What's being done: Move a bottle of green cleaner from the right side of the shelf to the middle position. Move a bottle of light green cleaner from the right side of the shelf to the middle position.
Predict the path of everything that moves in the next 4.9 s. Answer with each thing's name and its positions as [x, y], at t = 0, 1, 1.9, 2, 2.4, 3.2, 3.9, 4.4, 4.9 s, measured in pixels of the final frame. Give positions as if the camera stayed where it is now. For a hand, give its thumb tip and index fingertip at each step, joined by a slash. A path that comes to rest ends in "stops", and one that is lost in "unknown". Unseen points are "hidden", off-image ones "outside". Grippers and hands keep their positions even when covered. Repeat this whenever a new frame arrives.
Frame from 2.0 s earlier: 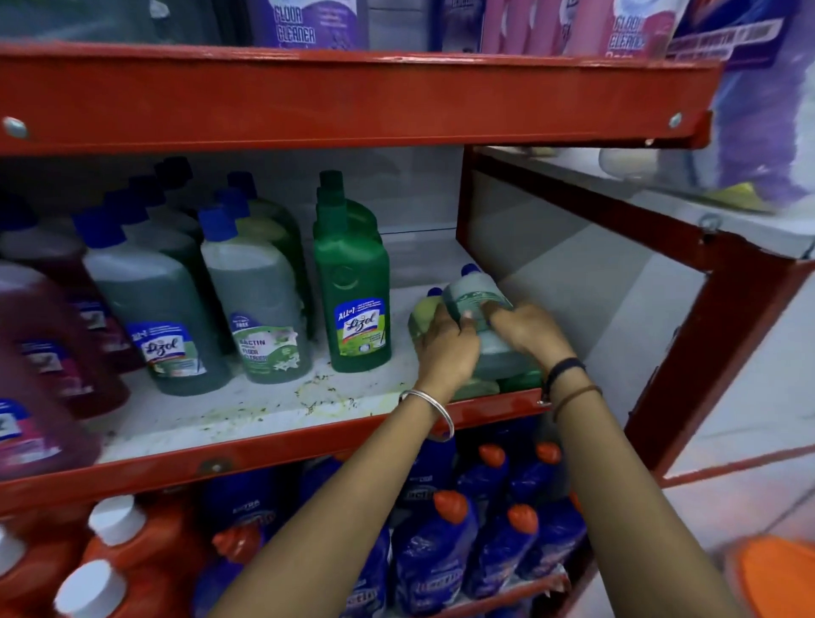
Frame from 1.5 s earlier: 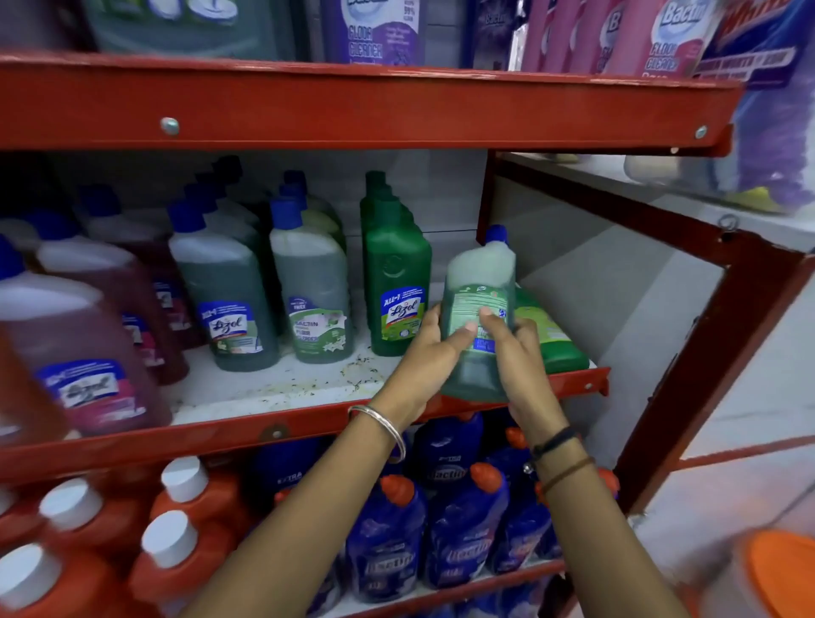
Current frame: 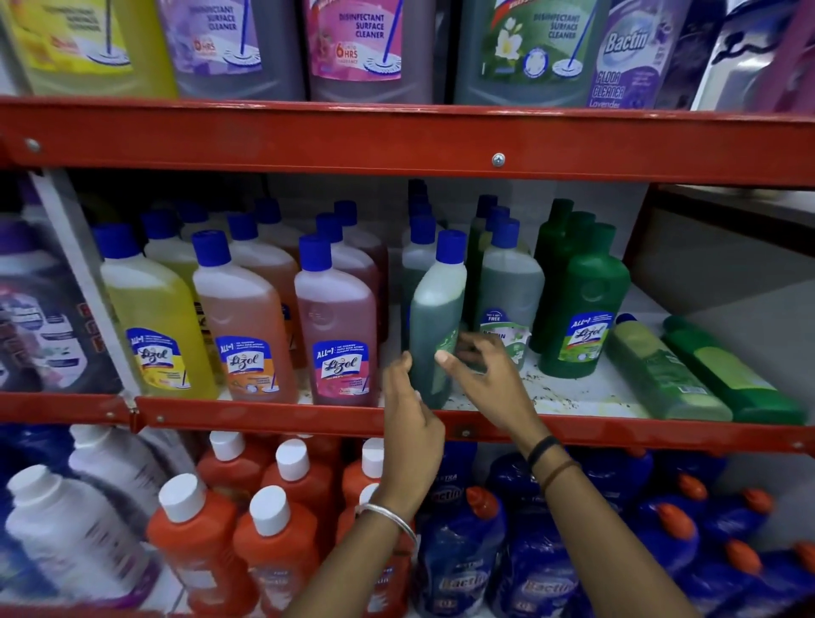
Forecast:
light green Bactin bottle with blue cap: [662, 370] [662, 370] [662, 370] [663, 366] [663, 367] [549, 313] [518, 318] stops
left hand: [414, 402]/[414, 356] [423, 394]/[394, 337] [641, 374]/[631, 358] [648, 379]/[636, 378] [677, 368]/[655, 371] [521, 370]/[513, 324] [515, 398]/[500, 368] [492, 396]/[475, 335] [549, 377]/[559, 330]
right hand: [433, 354]/[446, 335] [455, 354]/[451, 335] [690, 373]/[705, 370] [695, 376]/[697, 377] [687, 360]/[692, 374] [550, 344]/[561, 314] [494, 350]/[518, 331] [528, 344]/[526, 323] [567, 337]/[574, 314]

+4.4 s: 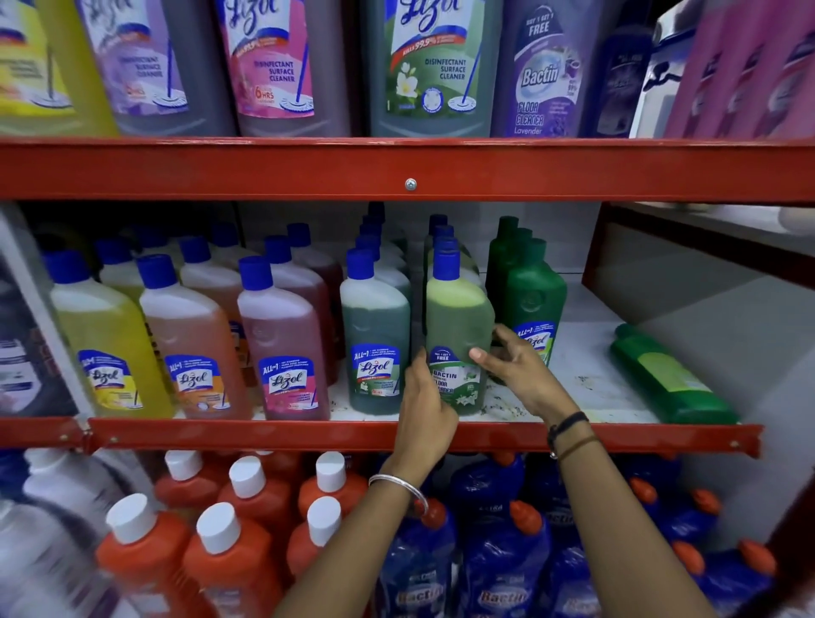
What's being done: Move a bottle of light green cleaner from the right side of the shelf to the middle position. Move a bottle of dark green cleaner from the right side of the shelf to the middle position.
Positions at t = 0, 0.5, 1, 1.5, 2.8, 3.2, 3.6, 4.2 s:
dark green Lizol bottle with green cap: [670, 376] [670, 376] [664, 376] [626, 332] [541, 338] [540, 335] [543, 335] [547, 345]
left hand: [437, 405]/[421, 347] [482, 385]/[489, 339] [662, 386]/[643, 387] [619, 376]/[596, 330] [520, 410]/[523, 364] [523, 411]/[510, 361] [547, 389]/[520, 323] [534, 427]/[518, 345]
right hand: [470, 355]/[468, 334] [504, 346]/[514, 324] [662, 364]/[682, 373] [627, 358]/[633, 341] [546, 371]/[545, 344] [570, 354]/[555, 343] [572, 349]/[550, 348] [576, 366]/[556, 376]

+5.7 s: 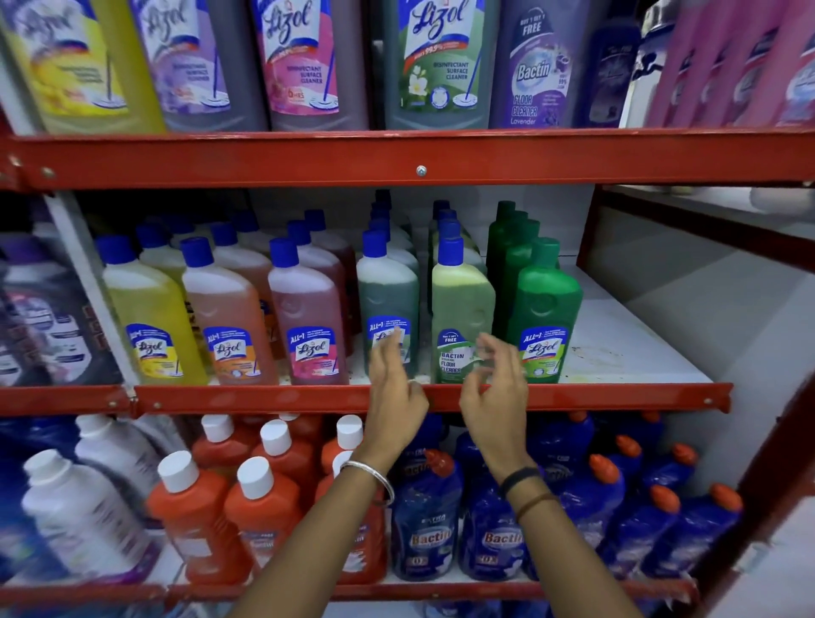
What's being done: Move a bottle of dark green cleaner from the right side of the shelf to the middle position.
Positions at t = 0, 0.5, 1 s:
left hand: [407, 387]/[395, 327] [389, 375]/[354, 315] [368, 393]/[345, 325]
right hand: [479, 370]/[478, 335] [404, 374]/[421, 328] [414, 378]/[423, 336]

